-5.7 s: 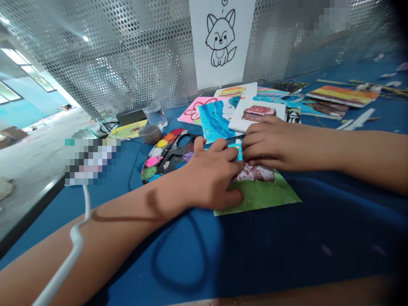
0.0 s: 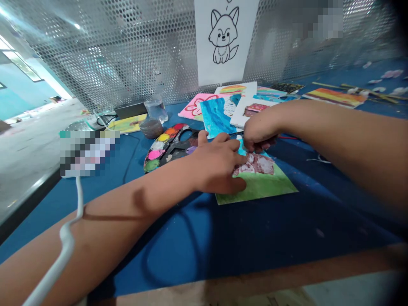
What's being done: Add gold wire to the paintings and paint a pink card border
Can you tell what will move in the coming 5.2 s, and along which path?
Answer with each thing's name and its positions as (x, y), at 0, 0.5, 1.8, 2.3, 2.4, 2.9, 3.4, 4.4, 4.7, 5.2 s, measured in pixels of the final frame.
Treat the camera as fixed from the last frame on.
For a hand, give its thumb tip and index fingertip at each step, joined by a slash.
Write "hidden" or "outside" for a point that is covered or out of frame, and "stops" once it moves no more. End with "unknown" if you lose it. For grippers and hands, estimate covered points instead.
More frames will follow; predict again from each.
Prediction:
left hand: (237, 180)/(236, 170) (237, 180)/(239, 169) (243, 154)/(244, 155) (242, 156)/(247, 158) (242, 155)/(249, 158) (239, 156)/(249, 158) (240, 156)/(248, 158) (243, 156)/(251, 157) stops
right hand: (243, 149)/(252, 147) (258, 145)/(256, 152) unknown

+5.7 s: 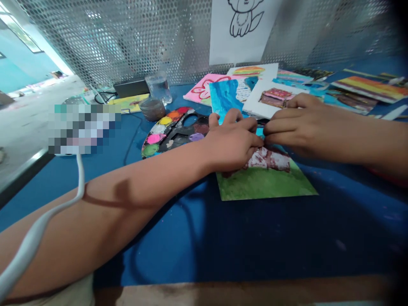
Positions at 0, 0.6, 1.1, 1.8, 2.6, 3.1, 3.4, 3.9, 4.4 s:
right hand: (278, 138)/(270, 150) (282, 135)/(268, 148) (279, 138)/(269, 151) (276, 133)/(266, 146) (271, 143)/(275, 147) (269, 144)/(273, 145) (269, 145)/(275, 144) (273, 136)/(269, 133) (272, 129)/(293, 134)

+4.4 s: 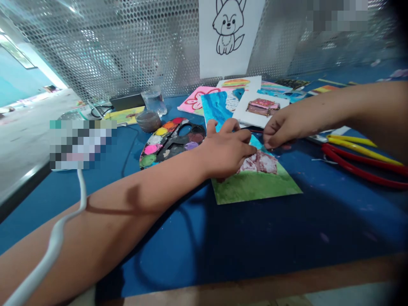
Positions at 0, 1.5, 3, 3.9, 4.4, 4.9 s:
right hand: (260, 135)/(278, 139) (263, 154)/(263, 151) (265, 154)/(263, 154) (261, 153)/(262, 153) (264, 153)/(258, 150) (263, 152)/(268, 153)

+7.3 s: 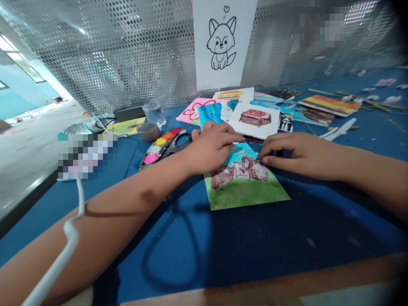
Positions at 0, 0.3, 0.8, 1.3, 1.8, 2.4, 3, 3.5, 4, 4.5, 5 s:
mountain landscape painting: (244, 173) (244, 173) (244, 173) (244, 173) (244, 173) (244, 173) (244, 173) (242, 171) (251, 195) (248, 196) (249, 189)
left hand: (226, 145)/(241, 143) (213, 142)/(219, 146) (207, 175)/(213, 170) (208, 178)/(219, 171) (211, 177)/(222, 169) (208, 174)/(217, 166) (211, 177)/(211, 172) (223, 213)/(225, 174) (225, 239)/(222, 243) (231, 256)/(201, 264) (229, 243)/(217, 242)
right hand: (260, 160)/(260, 163) (256, 159)/(242, 160) (248, 160)/(241, 161) (235, 162)/(249, 165) (232, 164)/(250, 166) (243, 155)/(242, 157) (251, 156)/(241, 156) (248, 153)/(242, 144) unknown

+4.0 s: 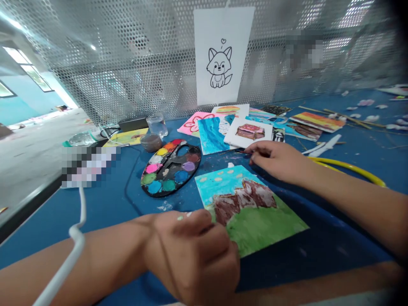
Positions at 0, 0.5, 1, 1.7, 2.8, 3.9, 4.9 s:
mountain landscape painting: (247, 205) (245, 206) (246, 200) (247, 197) (247, 197) (250, 186) (240, 187)
long thin gold wire: hidden hidden hidden hidden (238, 162) (252, 132) (269, 186)
left hand: (222, 250)/(220, 253) (229, 267)/(200, 274) (227, 253)/(215, 252) (205, 174)/(200, 177) (203, 173)/(211, 179) (229, 210)/(222, 195) (215, 209)/(228, 211)

